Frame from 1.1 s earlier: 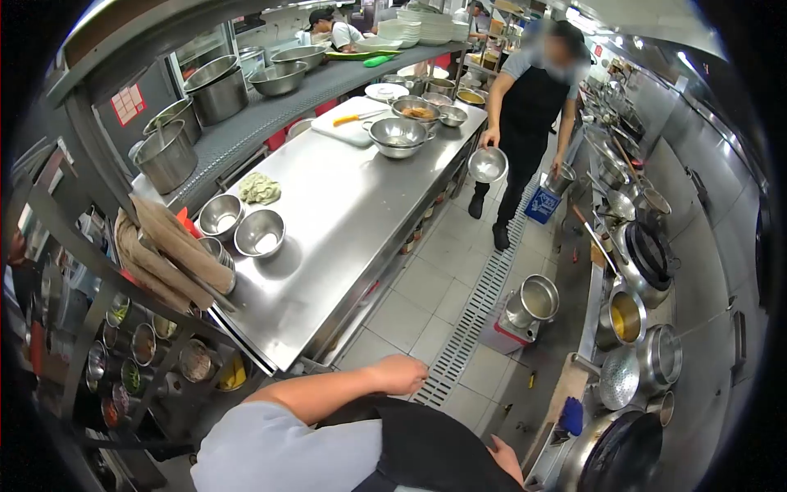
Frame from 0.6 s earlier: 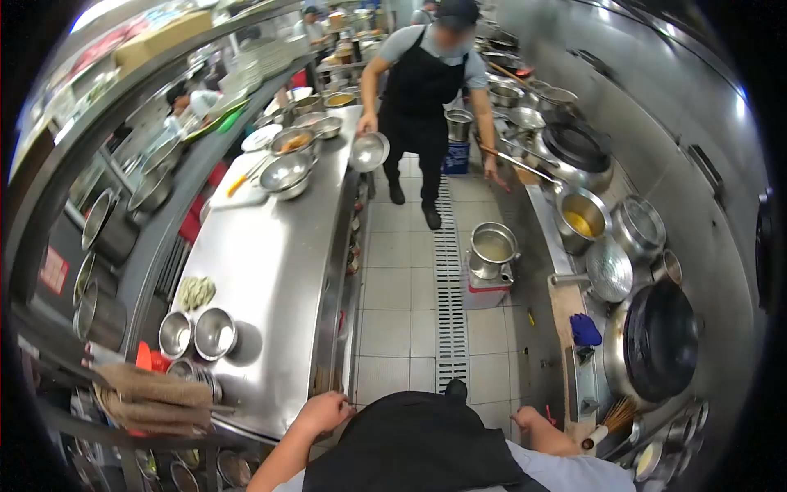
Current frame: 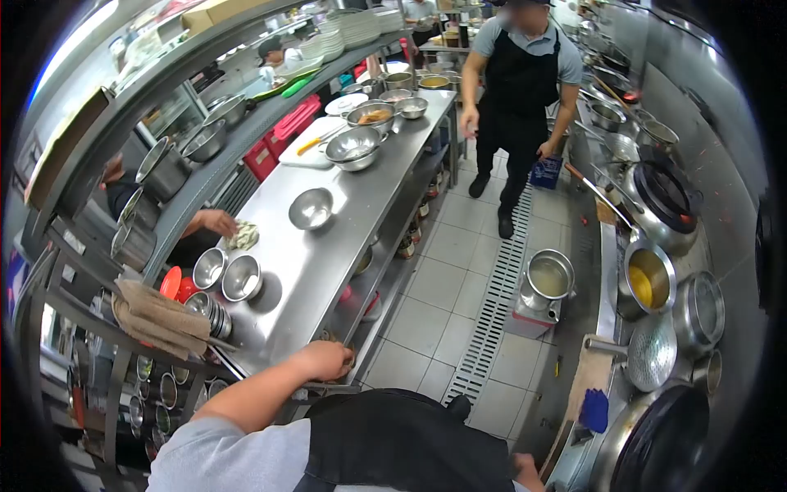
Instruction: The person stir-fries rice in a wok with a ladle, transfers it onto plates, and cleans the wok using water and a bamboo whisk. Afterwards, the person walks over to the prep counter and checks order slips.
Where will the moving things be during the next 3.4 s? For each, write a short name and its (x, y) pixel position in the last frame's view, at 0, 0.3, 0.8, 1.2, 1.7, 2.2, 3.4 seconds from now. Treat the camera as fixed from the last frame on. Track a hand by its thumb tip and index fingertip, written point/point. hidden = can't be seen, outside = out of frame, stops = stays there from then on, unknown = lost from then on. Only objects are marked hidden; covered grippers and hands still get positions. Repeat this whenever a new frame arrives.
left hand: (346, 369)/(344, 360) (371, 369)/(369, 359) (377, 363)/(374, 353) (367, 331)/(365, 327) (337, 247)/(341, 248) (347, 229)/(344, 233) (329, 237)/(319, 229)
right hand: (509, 459)/(512, 459) (533, 436)/(535, 436) (575, 391)/(579, 390) (504, 345)/(509, 344) (493, 320)/(496, 318) (499, 258)/(499, 260) (403, 215)/(404, 218)

